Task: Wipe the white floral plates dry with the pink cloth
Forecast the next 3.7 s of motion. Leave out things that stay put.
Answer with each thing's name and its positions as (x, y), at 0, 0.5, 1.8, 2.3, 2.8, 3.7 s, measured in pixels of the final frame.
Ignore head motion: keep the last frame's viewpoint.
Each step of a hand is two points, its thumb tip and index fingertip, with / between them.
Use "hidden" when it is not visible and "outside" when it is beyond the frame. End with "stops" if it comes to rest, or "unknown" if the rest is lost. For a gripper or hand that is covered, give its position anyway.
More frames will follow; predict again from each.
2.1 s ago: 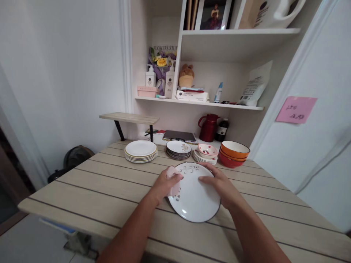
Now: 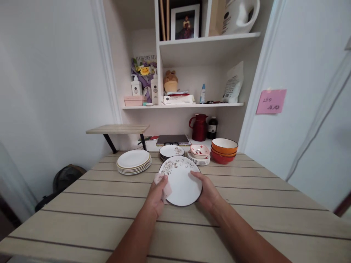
white floral plate: (180, 180) (176, 182) (174, 179) (173, 178) (176, 176) (184, 173)
left hand: (170, 176)/(169, 174) (166, 175)/(166, 173) (164, 175)/(165, 172) (162, 175)/(165, 172) (167, 174)/(166, 172) unknown
right hand: (191, 173)/(185, 174) (185, 176)/(181, 174) (184, 176)/(179, 173) (185, 173)/(178, 172) (185, 175)/(179, 173) (192, 175)/(191, 173)

